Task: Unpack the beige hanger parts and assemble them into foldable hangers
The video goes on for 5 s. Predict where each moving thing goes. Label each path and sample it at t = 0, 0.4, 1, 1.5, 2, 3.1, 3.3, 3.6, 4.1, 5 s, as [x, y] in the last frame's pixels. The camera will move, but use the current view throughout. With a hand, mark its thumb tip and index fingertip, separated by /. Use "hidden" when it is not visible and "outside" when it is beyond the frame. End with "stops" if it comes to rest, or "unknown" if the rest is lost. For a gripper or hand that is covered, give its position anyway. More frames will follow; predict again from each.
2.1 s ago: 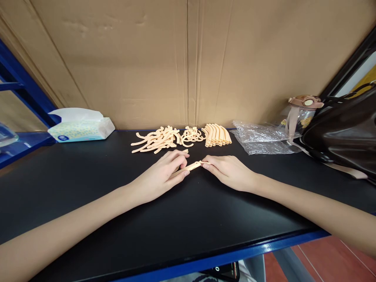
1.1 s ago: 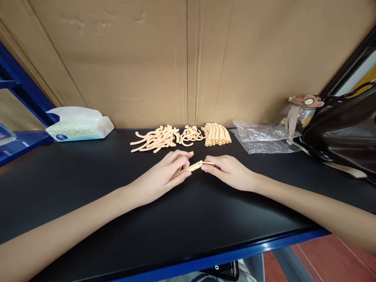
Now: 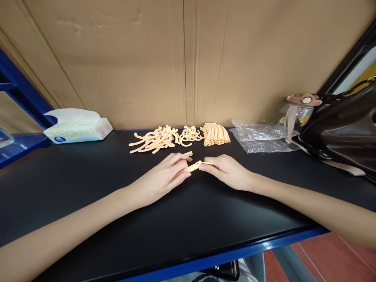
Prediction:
beige foldable hanger: [194, 166] [194, 167] [194, 168] [195, 167] [195, 170] [184, 180] [184, 181] [183, 182] [182, 168] [194, 175]
left hand: [189, 175]/[191, 176] [189, 174]/[194, 176] [190, 175]/[189, 180] [189, 175]/[191, 179] [190, 176]/[193, 179] [179, 164]/[179, 158] [173, 159]/[178, 157] [169, 159]/[179, 157] [172, 158]/[180, 151] [183, 183]/[189, 157]
right hand: [200, 167]/[212, 174] [200, 167]/[212, 174] [200, 169]/[210, 175] [200, 168]/[209, 169] [201, 171]/[209, 170] [210, 179]/[200, 187] [201, 196]/[202, 189] [203, 197]/[196, 190] [209, 173]/[194, 173] [202, 171]/[195, 166]

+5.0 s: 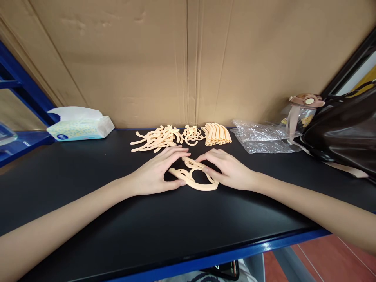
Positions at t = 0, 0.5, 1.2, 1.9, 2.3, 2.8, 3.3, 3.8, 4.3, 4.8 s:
beige foldable hanger: [196, 175] [190, 165] [190, 164] [175, 160] [165, 163] [159, 163] [154, 166] stops
beige S-curved hanger arm: hidden hidden hidden hidden hidden hidden hidden hidden [157, 142] [187, 150]
left hand: [185, 182]/[191, 156] [185, 178]/[189, 152] [185, 177]/[189, 151] [171, 171]/[175, 146] [161, 172]/[168, 155] [156, 171]/[162, 152] [157, 143]/[149, 145] [157, 144]/[152, 146] [157, 143]/[152, 145] [174, 152]/[172, 156]
right hand: [204, 171]/[197, 165] [202, 165]/[208, 165] [203, 163]/[210, 168] [210, 154]/[205, 149] [210, 156]/[209, 156] [208, 159]/[208, 158] [205, 165]/[207, 160] [205, 168]/[204, 163] [205, 169]/[204, 164] [214, 152]/[219, 165]

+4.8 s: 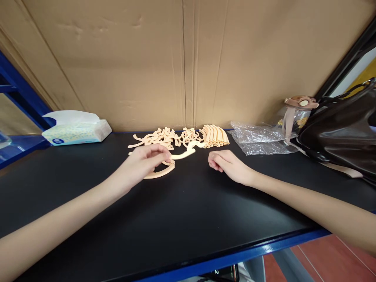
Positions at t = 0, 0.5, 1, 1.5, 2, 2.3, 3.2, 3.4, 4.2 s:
beige S-curved hanger arm: [185, 154] [189, 165] [189, 162] [194, 158] [191, 161] stops
left hand: [171, 155]/[169, 160] [179, 161]/[175, 166] [174, 155]/[170, 156] [149, 143]/[152, 141] [150, 143]/[150, 142] [150, 143]/[147, 143] [151, 143]/[153, 142] [151, 142]/[151, 143] [152, 144]/[154, 144]
right hand: [212, 155]/[217, 168] [202, 164]/[200, 162] [205, 165]/[204, 166] [209, 158]/[208, 160] stops

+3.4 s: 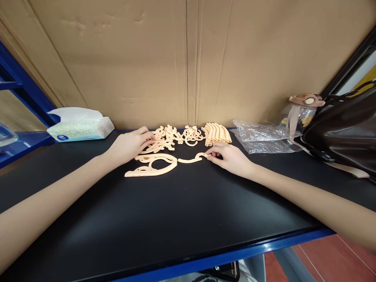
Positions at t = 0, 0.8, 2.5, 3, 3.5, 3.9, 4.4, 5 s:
beige S-curved hanger arm: hidden hidden [157, 145] [193, 166] [196, 161] stops
left hand: [153, 139]/[153, 141] [154, 141]/[156, 142] [157, 141]/[158, 150] [169, 152]/[170, 152] [187, 181]/[192, 165] [184, 176]/[191, 161] [184, 177]/[192, 162] [164, 172]/[173, 151]

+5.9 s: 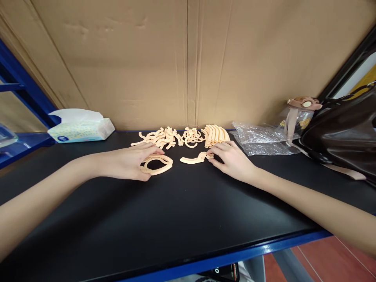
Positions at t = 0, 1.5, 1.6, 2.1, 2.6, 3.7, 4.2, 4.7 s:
pair of beige hanger hooks: hidden hidden hidden [198, 134] [201, 127] [201, 182] stops
left hand: [148, 172]/[164, 157] [195, 143]/[195, 140] [196, 142]/[194, 141] [198, 140]/[194, 141] [198, 128]/[199, 129] [195, 188]/[194, 192] [197, 189]/[200, 190] [196, 190]/[199, 190]
right hand: [211, 158]/[209, 157] [214, 156]/[212, 155] [214, 156]/[212, 156] [213, 157]/[211, 156] [214, 156]/[212, 155] [239, 131]/[232, 130] [231, 135]/[227, 136] [230, 135]/[227, 138]

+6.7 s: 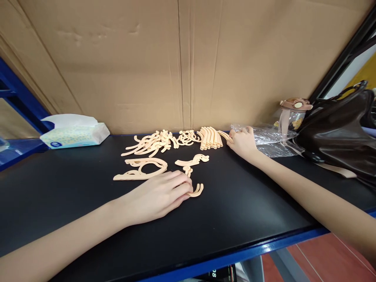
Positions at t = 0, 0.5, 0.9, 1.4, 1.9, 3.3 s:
pair of beige hanger hooks: [194, 189] [193, 192] [176, 206] [165, 207] stops
pair of beige grooved hanger bars: [226, 136] [227, 123] [199, 160] [198, 171] [200, 172] [200, 174]
left hand: [187, 196]/[191, 195] [185, 194]/[191, 192] [182, 194]/[182, 195] [177, 181]/[179, 180] [179, 182]/[183, 180] [176, 174]/[178, 163]
right hand: [230, 139]/[232, 138] [236, 128]/[237, 124] [214, 157]/[212, 155] [211, 173]/[207, 172] [203, 177]/[203, 174] [204, 158]/[207, 159]

